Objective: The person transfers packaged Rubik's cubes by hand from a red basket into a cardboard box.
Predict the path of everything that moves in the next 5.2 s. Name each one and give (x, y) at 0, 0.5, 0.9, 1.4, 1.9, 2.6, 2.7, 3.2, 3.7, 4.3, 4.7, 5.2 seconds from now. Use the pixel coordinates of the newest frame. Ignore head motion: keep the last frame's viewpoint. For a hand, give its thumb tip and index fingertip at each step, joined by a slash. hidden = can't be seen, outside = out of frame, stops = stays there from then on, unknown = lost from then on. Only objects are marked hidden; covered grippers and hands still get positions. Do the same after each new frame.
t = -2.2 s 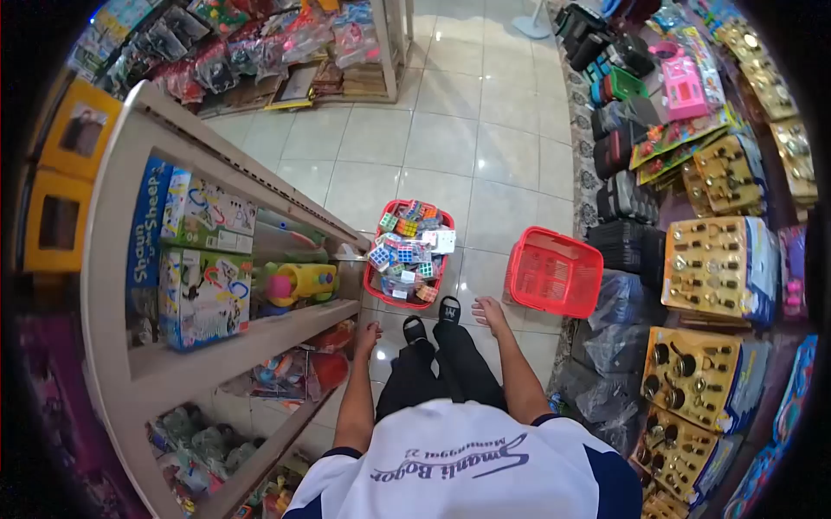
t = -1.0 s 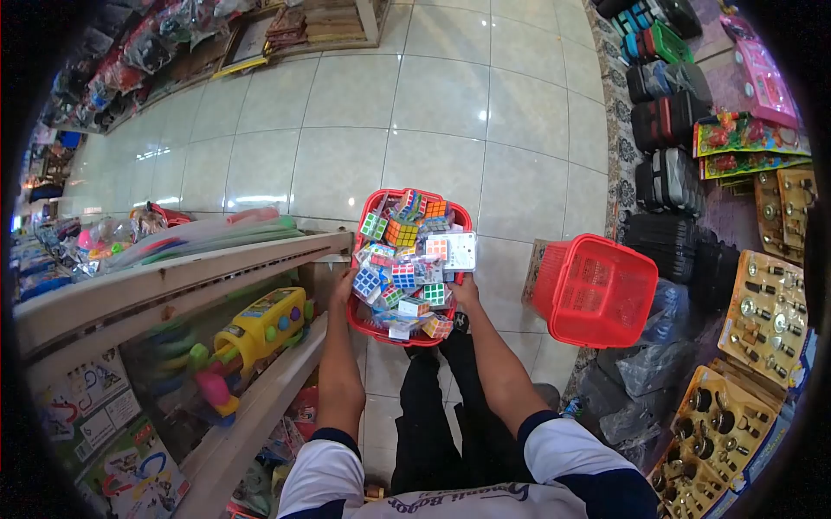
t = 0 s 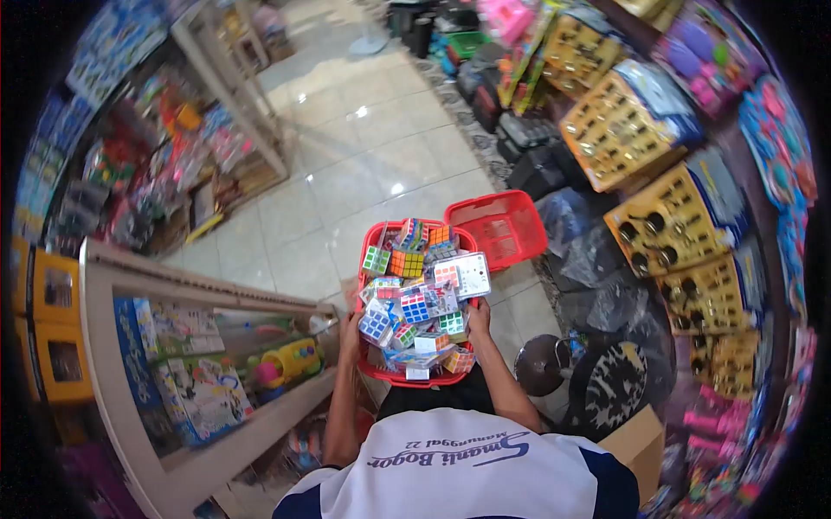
red basket of puzzle cubes: (415, 305) (531, 305) (616, 340) (654, 383) (657, 388) (652, 386) (653, 385) stops
green-faced cube in blister pack: hidden hidden hidden hidden hidden (689, 350) (689, 350) (689, 350) (686, 350) (696, 340) (710, 354) (709, 412)
cube in blue-topped bag: hidden hidden hidden hidden hidden hidden hidden hidden hidden (720, 361) (726, 379) (719, 433)
left hand: (360, 310)/(364, 310) (491, 277)/(487, 275) (622, 298)/(609, 291) (672, 335)/(669, 331) (688, 342)/(686, 342) (693, 348)/(687, 348) (694, 345)/(687, 346) (694, 340)/(695, 338) (685, 349)/(683, 349) (696, 335)/(692, 341) (711, 344)/(707, 352) (711, 401)/(703, 409)
right hand: (464, 306)/(467, 297) (568, 336)/(575, 326) (628, 378)/(637, 372) (657, 422)/(663, 420) (650, 425)/(654, 426) (650, 413)/(650, 417) (651, 414)/(650, 417) (676, 403)/(681, 410) (691, 370)/(691, 375) (691, 378)/(688, 379) (699, 402)/(694, 400) (691, 446)/(686, 439)

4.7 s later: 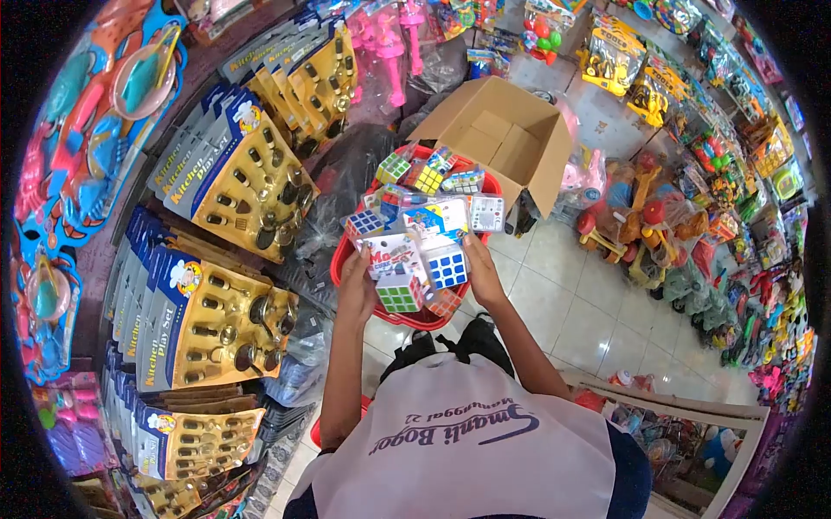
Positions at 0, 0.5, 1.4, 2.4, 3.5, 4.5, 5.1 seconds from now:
green-faced cube in blister pack: (395, 274) (485, 227) (525, 171) (466, 117) (480, 113) (503, 174) (502, 178)
cube in blue-topped bag: (441, 247) (505, 223) (546, 181) (491, 193) (485, 201) stops
left hand: (365, 250)/(376, 242) (456, 201)/(466, 202) (497, 158)/(502, 161) (443, 117)/(443, 118) (463, 113)/(463, 114) (504, 188)/(497, 184) (502, 200)/(495, 190)
right hand: (466, 239)/(453, 227) (527, 209)/(508, 203) (573, 171)/(556, 170) (507, 196)/(496, 176) (501, 118)/(496, 113) (513, 187)/(503, 170) (511, 180)/(504, 172)

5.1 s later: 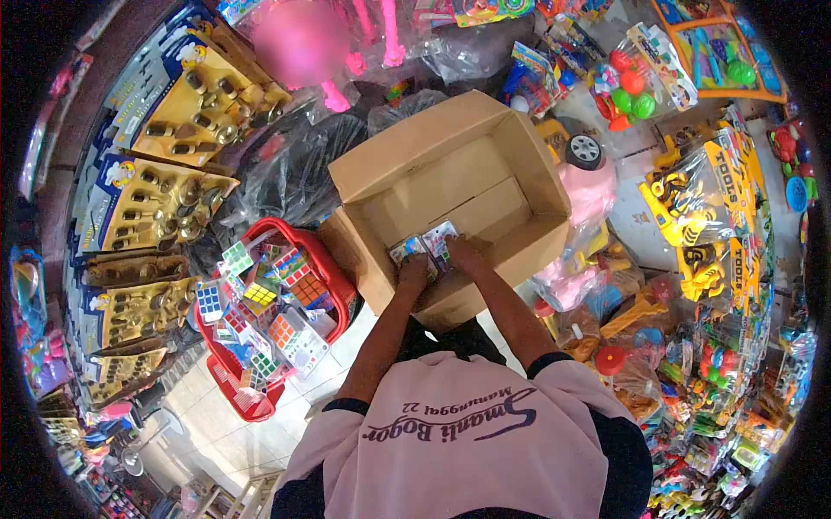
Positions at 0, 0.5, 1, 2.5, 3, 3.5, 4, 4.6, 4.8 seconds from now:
cube in white-backed blister pack: (297, 341) (297, 341) (297, 341) (296, 345) (298, 359) (255, 388) (241, 364) (245, 367) (258, 368)
blue-faced cube in blister pack: (244, 320) (244, 320) (244, 320) (244, 320) (244, 320) (244, 320) (249, 323) (255, 345) (281, 359)
left hand: (422, 272)/(423, 256) (433, 297)/(430, 292) (390, 339)/(389, 340) (266, 378)/(253, 366) (274, 382)/(254, 361) (237, 405)/(237, 384) (215, 377)/(222, 365) (212, 375)/(222, 363) (226, 376)/(238, 364)
right hand: (449, 254)/(450, 238) (464, 264)/(469, 250) (479, 330)/(485, 333) (309, 368)/(319, 344) (308, 376)/(306, 361) (240, 401)/(244, 394) (259, 355)/(262, 337) (265, 385)/(261, 364) (283, 401)/(275, 365)

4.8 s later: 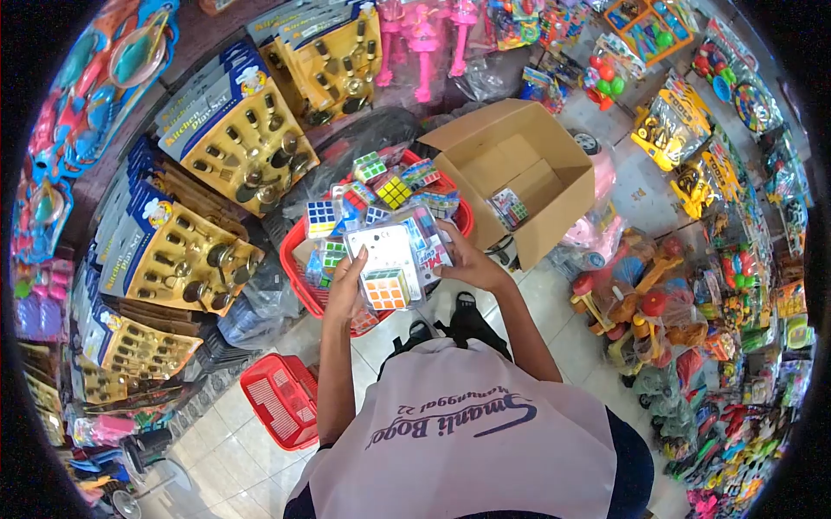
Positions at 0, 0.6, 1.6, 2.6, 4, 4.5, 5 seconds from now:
cube in white-backed blister pack: (384, 269) (449, 225) (527, 178) (489, 189) (519, 168) (541, 170) (542, 182)
blue-faced cube in blister pack: (423, 241) (493, 192) (544, 155) (526, 183) (530, 193) stops
left hand: (362, 251)/(374, 246) (444, 200)/(451, 200) (524, 154)/(529, 161) (484, 170)/(487, 175) (517, 156)/(514, 158) (528, 200)/(519, 189) (520, 209)/(516, 201)
right hand: (437, 271)/(434, 223) (502, 211)/(503, 168) (544, 153)/(538, 144) (536, 195)/(527, 180) (534, 163)/(522, 170) (545, 176)/(544, 170) (549, 191)/(546, 177)

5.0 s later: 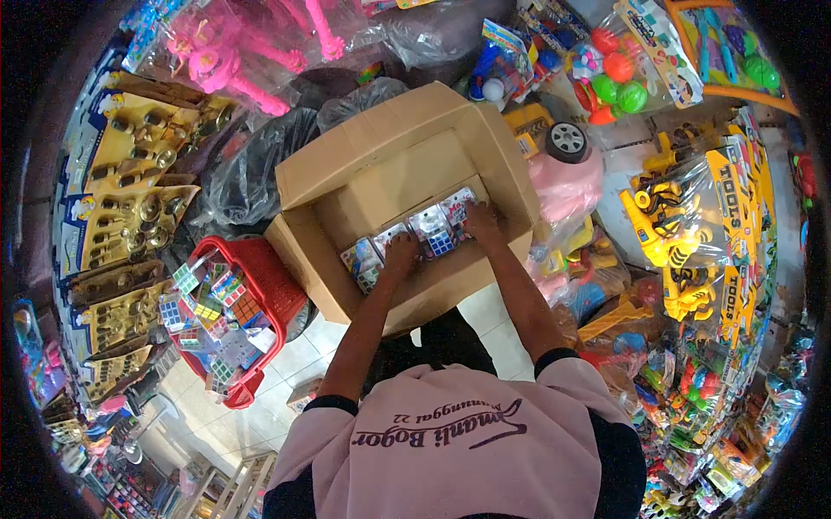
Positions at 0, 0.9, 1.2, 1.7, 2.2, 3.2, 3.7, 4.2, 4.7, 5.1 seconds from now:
orange-faced cube in blister pack: hidden hidden hidden hidden hidden (226, 331) (226, 331) (230, 339) (201, 351) (194, 375)
left hand: (412, 253)/(412, 239) (418, 248)/(430, 231) (425, 243)/(430, 230) (426, 262)/(415, 244) (368, 362)/(372, 359) (286, 379)/(286, 369) (217, 414)/(211, 404) (207, 384)/(188, 368) (161, 387)/(160, 377) (169, 411)/(166, 401)
right hand: (465, 228)/(471, 204) (469, 227)/(472, 204) (470, 230)/(473, 204) (470, 235)/(477, 214) (446, 333)/(449, 329) (328, 360)/(337, 351) (228, 390)/(223, 377) (220, 377)/(217, 369) (187, 389)/(191, 386) (179, 405)/(182, 400)

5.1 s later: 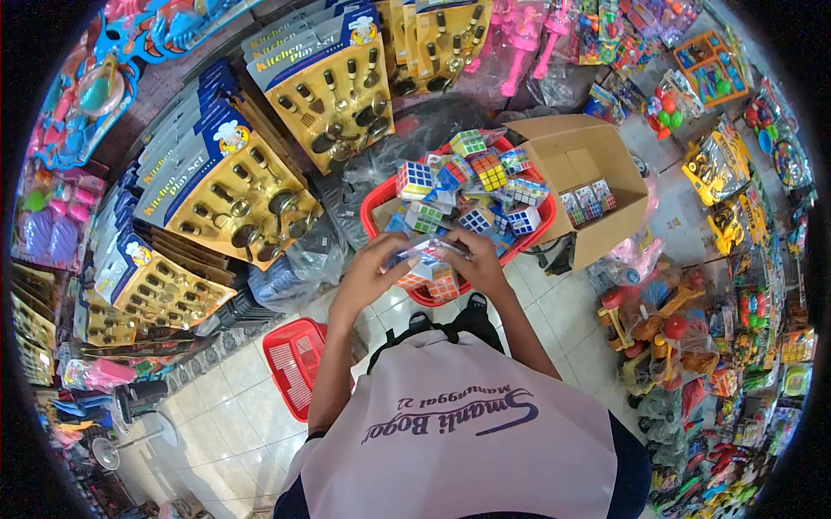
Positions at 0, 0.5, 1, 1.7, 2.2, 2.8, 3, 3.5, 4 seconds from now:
orange-faced cube in blister pack: (422, 256) (386, 269) (380, 256) (399, 255) (482, 238) (568, 254) (576, 253) (581, 214) (544, 173)
multicolored cube in blister pack: (425, 218) (425, 218) (433, 216) (463, 230) (543, 231) (619, 242) (628, 243) (626, 198) (591, 158)
left hand: (413, 262)/(413, 245) (376, 259)/(379, 254) (367, 243)/(372, 239) (392, 233)/(400, 230) (489, 215)/(496, 214) (591, 232)/(591, 234) (600, 229)/(600, 233) (599, 184)/(598, 191) (556, 145)/(557, 150)
right hand: (440, 254)/(446, 249) (447, 231)/(452, 217) (453, 230)/(453, 221) (489, 227)/(495, 216) (567, 228)/(567, 219) (617, 254)/(627, 215) (626, 255)/(634, 215) (626, 211)/(631, 181) (591, 158)/(598, 143)

